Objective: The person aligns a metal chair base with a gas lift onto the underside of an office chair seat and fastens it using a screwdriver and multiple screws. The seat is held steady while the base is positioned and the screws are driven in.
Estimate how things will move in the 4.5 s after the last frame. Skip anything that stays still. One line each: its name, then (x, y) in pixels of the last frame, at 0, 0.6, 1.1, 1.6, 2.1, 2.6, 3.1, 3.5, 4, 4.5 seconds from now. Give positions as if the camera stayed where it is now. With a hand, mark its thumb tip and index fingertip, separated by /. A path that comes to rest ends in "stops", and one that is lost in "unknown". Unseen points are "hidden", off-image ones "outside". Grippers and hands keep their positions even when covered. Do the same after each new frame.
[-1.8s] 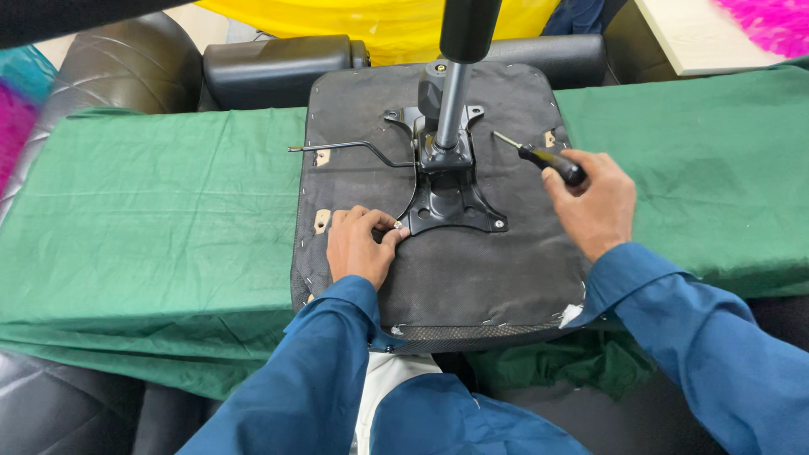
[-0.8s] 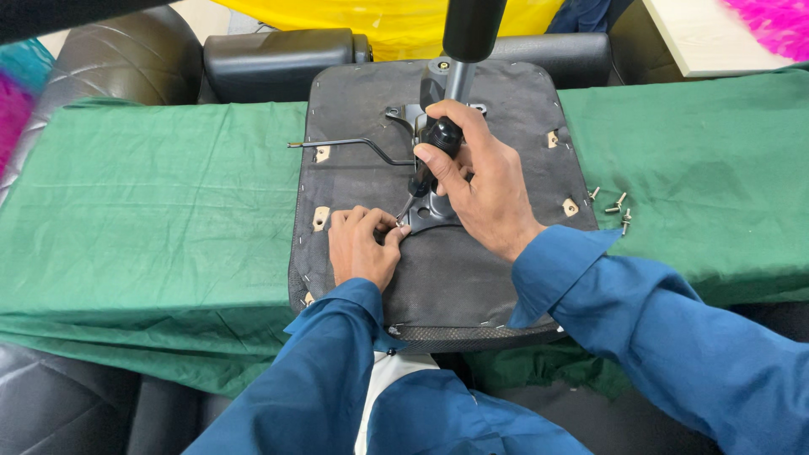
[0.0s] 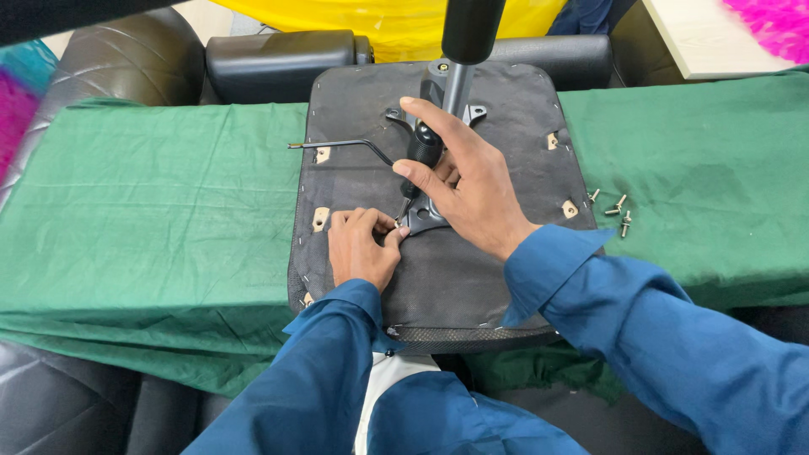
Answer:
right hand: (400, 170)/(408, 103) (412, 152)/(407, 102) (416, 148)/(418, 103) (404, 170)/(396, 130) (403, 166)/(390, 122) (401, 160)/(391, 116) (412, 162)/(399, 112) (407, 166)/(395, 118) (408, 160)/(401, 114) (407, 157)/(397, 116)

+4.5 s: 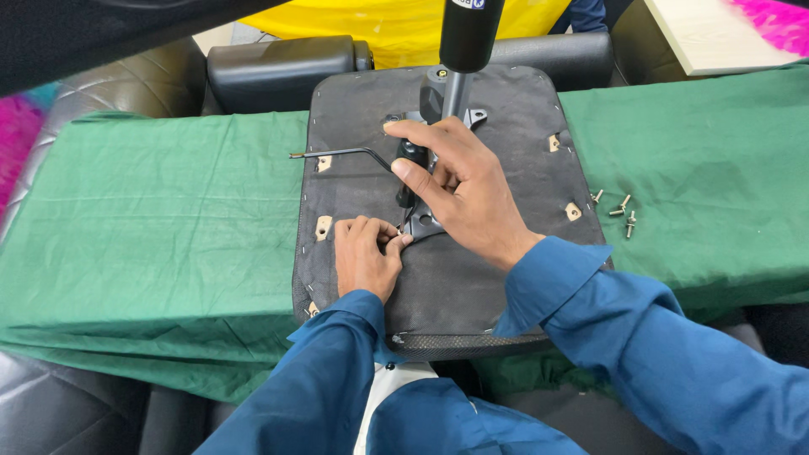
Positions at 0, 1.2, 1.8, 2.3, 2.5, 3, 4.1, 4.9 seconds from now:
right hand: (401, 166)/(389, 126) (417, 163)/(401, 117) (413, 164)/(396, 130) (411, 159)/(395, 115) (400, 158)/(392, 125) (409, 154)/(392, 121) (411, 163)/(397, 118) (423, 164)/(405, 121)

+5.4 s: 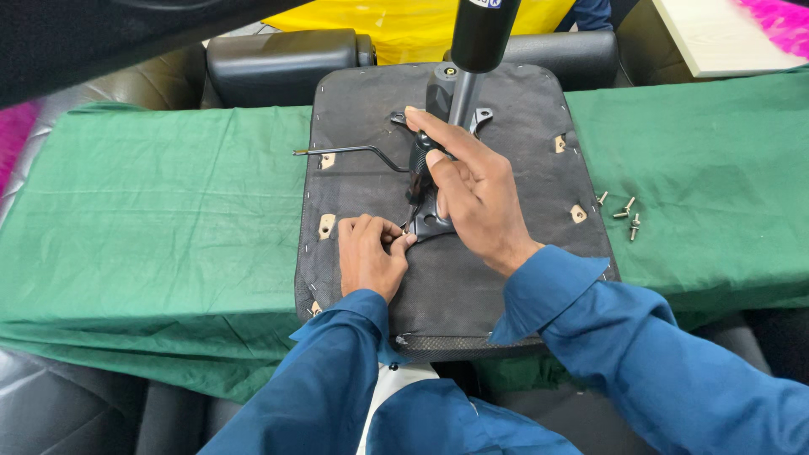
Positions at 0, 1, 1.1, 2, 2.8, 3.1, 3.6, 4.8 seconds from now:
right hand: (431, 162)/(414, 118) (409, 155)/(396, 124) (421, 157)/(402, 122) (413, 162)/(408, 129) (441, 164)/(431, 115) (420, 161)/(415, 130) (421, 160)/(411, 127) (411, 153)/(407, 120)

